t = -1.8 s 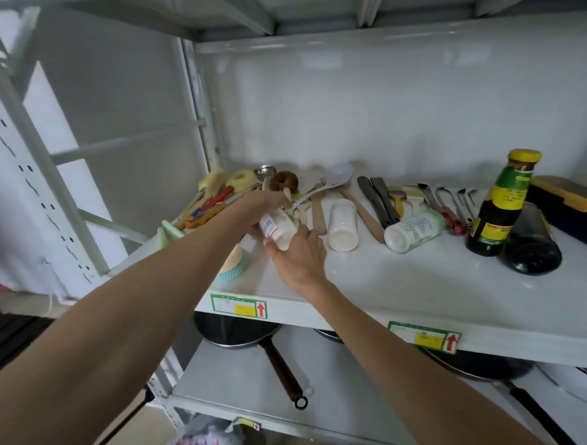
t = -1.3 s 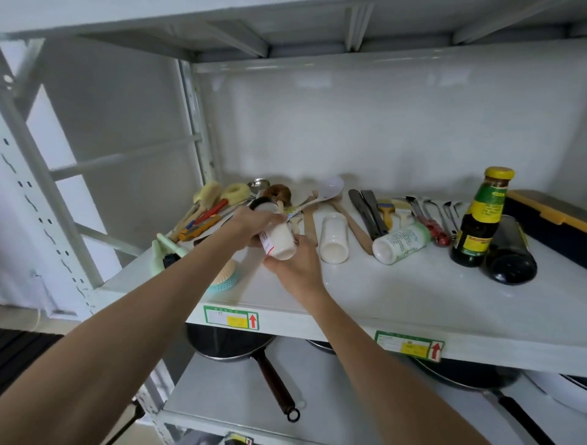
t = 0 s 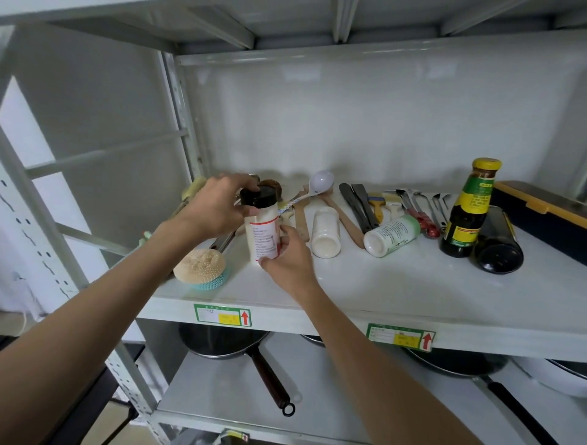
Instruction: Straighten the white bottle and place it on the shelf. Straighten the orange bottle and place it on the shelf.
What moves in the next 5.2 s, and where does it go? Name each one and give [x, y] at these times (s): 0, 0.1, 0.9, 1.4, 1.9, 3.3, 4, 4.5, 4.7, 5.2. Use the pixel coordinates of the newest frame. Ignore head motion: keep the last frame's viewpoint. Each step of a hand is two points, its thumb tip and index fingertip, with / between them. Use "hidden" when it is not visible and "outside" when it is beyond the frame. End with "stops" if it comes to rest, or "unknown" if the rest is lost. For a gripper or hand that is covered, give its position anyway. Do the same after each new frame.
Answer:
white seasoning jar with black lid and red label: [262, 227] [263, 227] [265, 226] [264, 228] [264, 227] [285, 223] stops
white shaker bottle with orange label: [326, 232] [326, 232] [326, 232] [326, 232] [326, 232] [344, 235] [340, 238] [340, 220] [341, 224] [342, 227]
left hand: [253, 210]/[256, 188] [248, 211]/[255, 189] [256, 215]/[263, 196] [276, 205]/[279, 183] [265, 210]/[275, 188] [332, 184]/[325, 165] [360, 213]/[331, 219] [350, 211]/[335, 215] [348, 217]/[331, 211] [347, 234]/[326, 216]
right hand: [256, 260]/[275, 229] [250, 261]/[273, 230] [259, 259]/[276, 230] [252, 260]/[276, 235] [249, 260]/[278, 238] [340, 250]/[347, 229] [355, 256]/[358, 222] [350, 257]/[355, 217] [336, 261]/[344, 217] [330, 257]/[340, 224]

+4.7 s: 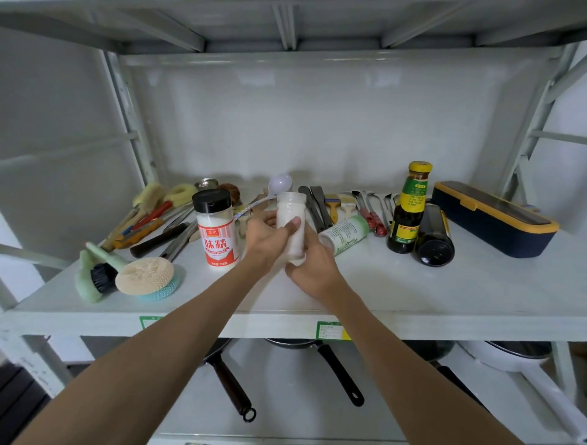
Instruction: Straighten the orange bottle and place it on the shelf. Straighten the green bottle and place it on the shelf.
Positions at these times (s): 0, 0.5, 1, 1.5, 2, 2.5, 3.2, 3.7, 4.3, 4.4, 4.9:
white shaker bottle with orange label: [292, 226] [292, 229] [293, 228] [298, 233] [294, 234] [293, 238] [288, 239] [280, 236] [287, 224] stops
left hand: [299, 219]/[284, 214] [298, 236]/[279, 219] [310, 221]/[279, 195] [303, 218]/[292, 200] [288, 221]/[293, 201] [299, 215]/[294, 204] [306, 221]/[296, 201] [277, 219]/[285, 203] [326, 206]/[327, 184] [339, 213]/[336, 206] [368, 230]/[344, 219]
right hand: [289, 263]/[296, 220] [282, 259]/[293, 226] [284, 262]/[296, 227] [287, 260]/[296, 232] [284, 262]/[294, 227] [282, 262]/[296, 233] [285, 262]/[300, 228] [283, 261]/[292, 244] [364, 250]/[352, 246] [374, 253]/[365, 246] [355, 252]/[361, 256]

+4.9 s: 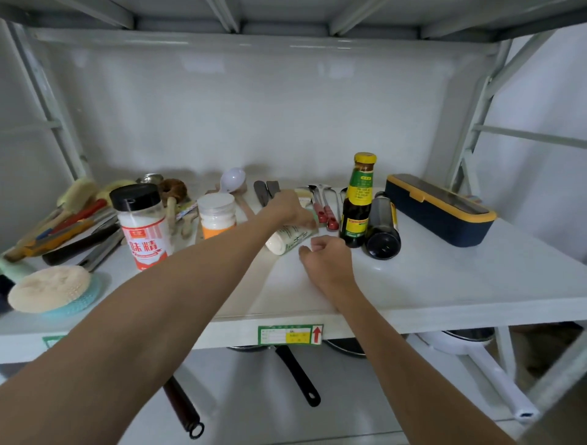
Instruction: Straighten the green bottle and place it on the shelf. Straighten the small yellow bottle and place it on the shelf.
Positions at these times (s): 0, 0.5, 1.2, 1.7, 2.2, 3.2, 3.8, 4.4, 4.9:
green and white salt shaker bottle: [292, 235] [300, 222] [300, 229] [297, 232] [296, 232] [301, 234] stops
large black soy sauce bottle: [382, 228] [382, 228] [382, 228] [382, 228] [382, 228] [397, 221] [399, 219] [406, 225] [406, 225]
left hand: [317, 225]/[294, 214] [323, 209]/[299, 201] [311, 215]/[309, 199] [292, 215]/[301, 200] [276, 220]/[298, 205] [400, 165]/[365, 158] [387, 158]/[358, 157] [379, 159]/[368, 160] [368, 166]/[364, 158]
right hand: [303, 248]/[310, 252] [289, 247]/[308, 230] [286, 249]/[302, 233] [284, 257]/[301, 239] [281, 259]/[304, 243] [394, 247]/[414, 223] [398, 253]/[425, 212] [347, 247]/[360, 226] [343, 248]/[356, 232]

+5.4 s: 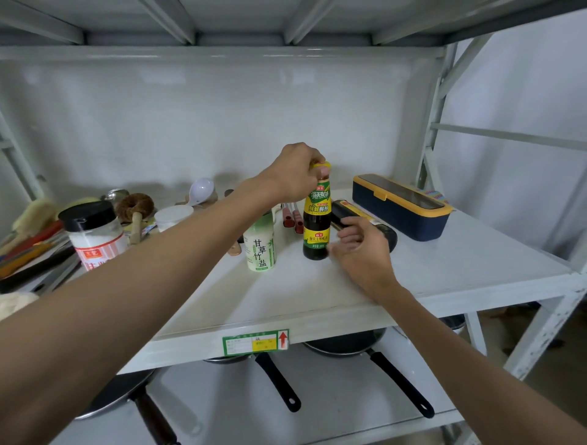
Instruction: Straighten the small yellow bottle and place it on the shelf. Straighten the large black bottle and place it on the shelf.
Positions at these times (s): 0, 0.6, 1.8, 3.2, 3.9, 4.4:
large black soy sauce bottle: [363, 221] [373, 230] [377, 211] [387, 191] stops
left hand: [326, 167]/[321, 163] [392, 201]/[390, 204] [389, 199]/[363, 209] [390, 217]/[381, 187] [403, 194]/[382, 186] [398, 219]/[383, 204]
right hand: [331, 246]/[342, 224] [367, 247]/[386, 228] [379, 244]/[394, 231] [370, 244]/[386, 233] [366, 241]/[387, 233] [369, 244]/[386, 241]

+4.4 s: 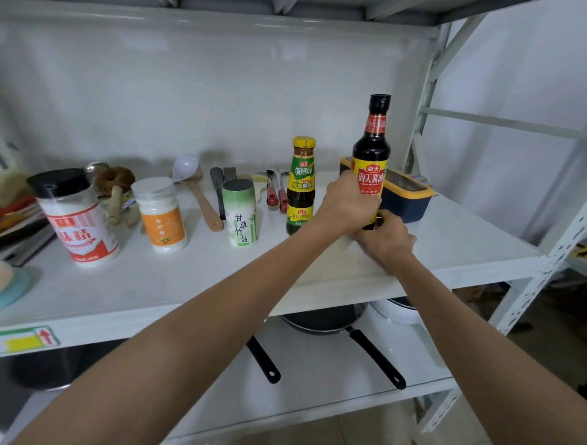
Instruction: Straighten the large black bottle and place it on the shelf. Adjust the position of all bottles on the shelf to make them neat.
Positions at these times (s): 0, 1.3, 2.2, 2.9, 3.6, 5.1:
small sauce bottle with yellow cap: [301, 186] [301, 186] [301, 186] [301, 185] [341, 190] [327, 194]
large black soy sauce bottle: [371, 165] [370, 170] [407, 174] stops
left hand: [378, 197]/[365, 183] [179, 233]/[158, 229] [183, 242]/[155, 228] stops
right hand: [351, 223]/[367, 221] [348, 222]/[373, 206] [377, 234]/[428, 216] [282, 224]/[303, 210] [320, 231]/[340, 217] [218, 244]/[254, 219]

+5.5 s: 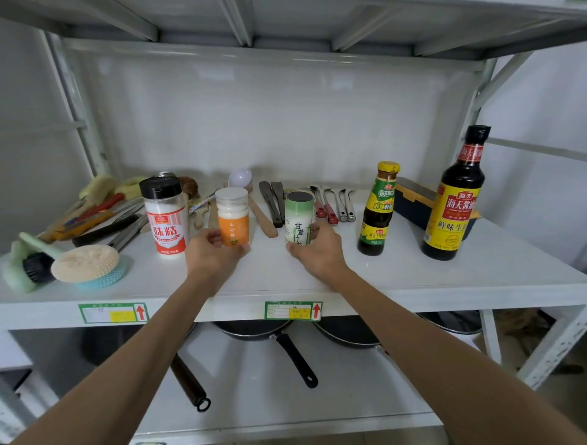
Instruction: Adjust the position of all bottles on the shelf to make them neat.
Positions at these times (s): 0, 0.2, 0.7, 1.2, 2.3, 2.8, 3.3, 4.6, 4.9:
green and white salt shaker bottle: [299, 220] [302, 221] [313, 219] [315, 219] [309, 220] stops
left hand: [250, 243]/[225, 232] [249, 243]/[227, 232] [246, 245]/[225, 231] [250, 242]/[229, 227] [182, 246]/[151, 229] [188, 242]/[166, 234] [183, 244]/[165, 235] [185, 243]/[168, 234] [187, 241]/[170, 235]
right hand: [288, 244]/[307, 229] [293, 244]/[310, 228] [303, 245]/[318, 230] [304, 245]/[321, 229] [267, 254]/[273, 232] [236, 242]/[245, 218] [237, 243]/[246, 219] [353, 245]/[384, 228] [358, 243]/[377, 230]

